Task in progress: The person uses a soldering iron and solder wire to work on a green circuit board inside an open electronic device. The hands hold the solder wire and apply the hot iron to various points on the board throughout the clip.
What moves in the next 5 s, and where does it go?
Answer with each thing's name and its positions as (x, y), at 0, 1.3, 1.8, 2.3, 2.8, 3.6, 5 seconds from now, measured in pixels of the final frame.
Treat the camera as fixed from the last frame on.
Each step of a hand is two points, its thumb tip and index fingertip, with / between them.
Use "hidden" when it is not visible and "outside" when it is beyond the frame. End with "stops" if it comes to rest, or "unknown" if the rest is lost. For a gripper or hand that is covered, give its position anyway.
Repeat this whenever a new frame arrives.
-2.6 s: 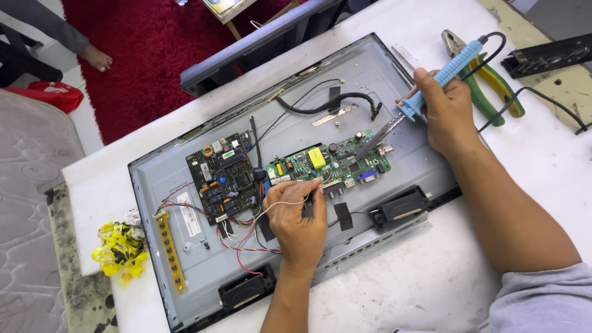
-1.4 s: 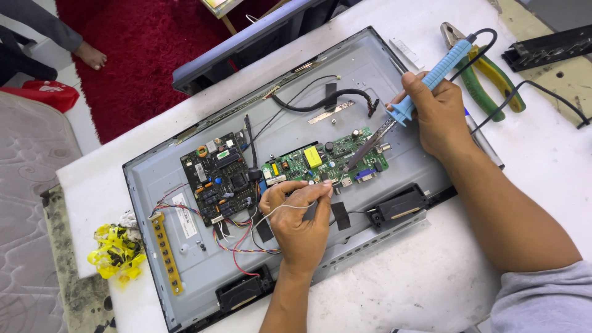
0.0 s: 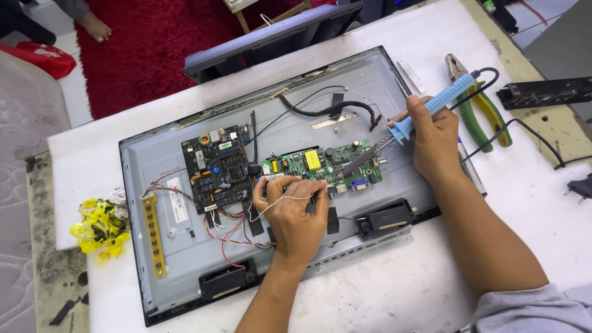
blue soldering iron: (411, 123) (416, 125) (421, 124) (422, 122) (418, 128) stops
silvery white solder wire: (284, 197) (285, 197) (289, 196) (282, 185) (282, 192) (291, 196) (288, 197)
right hand: (411, 95)/(399, 119) (422, 94)/(409, 116) (431, 95)/(416, 114) (428, 92)/(415, 115) (428, 96)/(413, 118) (433, 99)/(416, 120) (432, 98)/(416, 119)

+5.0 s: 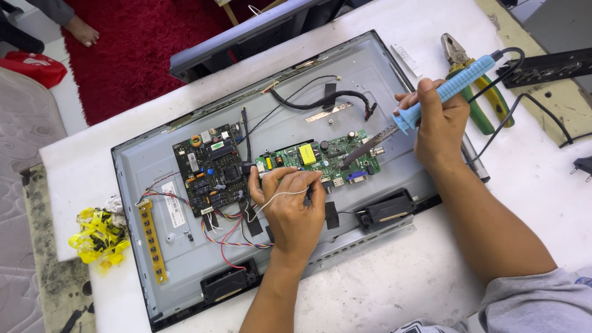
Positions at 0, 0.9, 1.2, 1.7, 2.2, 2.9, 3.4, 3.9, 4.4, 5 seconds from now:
blue soldering iron: (415, 113) (416, 110) (413, 113) (418, 110) (424, 108) (420, 112) (412, 115) (419, 118) (429, 118) (441, 115)
right hand: (425, 79)/(410, 103) (430, 78)/(414, 101) (425, 80)/(410, 102) (432, 77)/(417, 99) (444, 75)/(423, 96) (435, 78)/(419, 98) (425, 92)/(410, 104) (435, 95)/(424, 103) (449, 95)/(438, 101) (466, 81)/(447, 104)

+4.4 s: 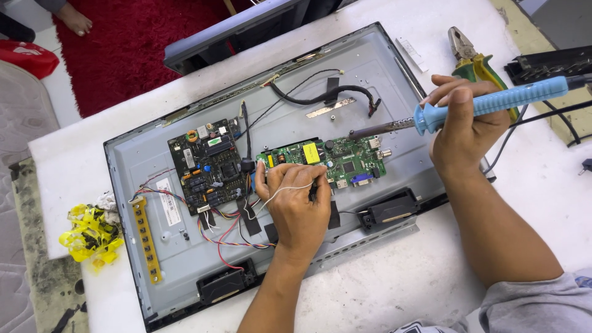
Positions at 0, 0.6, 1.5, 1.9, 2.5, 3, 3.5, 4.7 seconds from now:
blue soldering iron: (438, 116) (452, 112) (431, 118) (431, 119) (426, 121) (429, 121) (433, 119) (434, 124)
right hand: (462, 91)/(449, 97) (481, 77)/(458, 100) (448, 85)/(430, 104) (449, 86)/(431, 106) (440, 89)/(425, 109) (445, 88)/(428, 108) (451, 88)/(432, 105) (452, 93)/(432, 110)

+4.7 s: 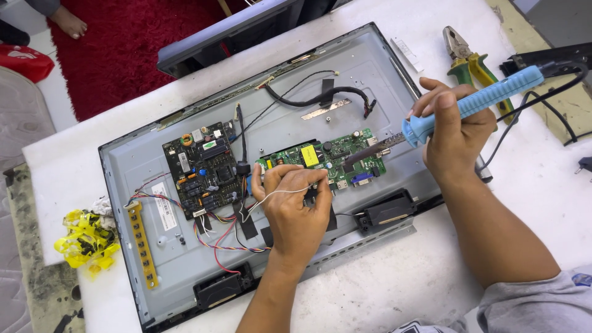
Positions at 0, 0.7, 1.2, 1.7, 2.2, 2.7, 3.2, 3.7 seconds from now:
silvery white solder wire: (280, 191) (276, 191) (283, 191) (284, 191) (275, 190) (271, 188) (264, 191) (281, 189)
left hand: (324, 176)/(327, 180) (318, 174)/(322, 176) (327, 175)/(330, 178) (325, 174)/(330, 177) (318, 174)/(321, 175) (316, 180)/(319, 179) (309, 183)/(311, 180) (327, 177)/(329, 176)
right hand: (445, 95)/(427, 111) (450, 92)/(433, 110) (444, 96)/(428, 113) (445, 98)/(432, 114) (447, 99)/(432, 117) (436, 103)/(422, 121) (437, 105)/(424, 124) (450, 98)/(433, 114)

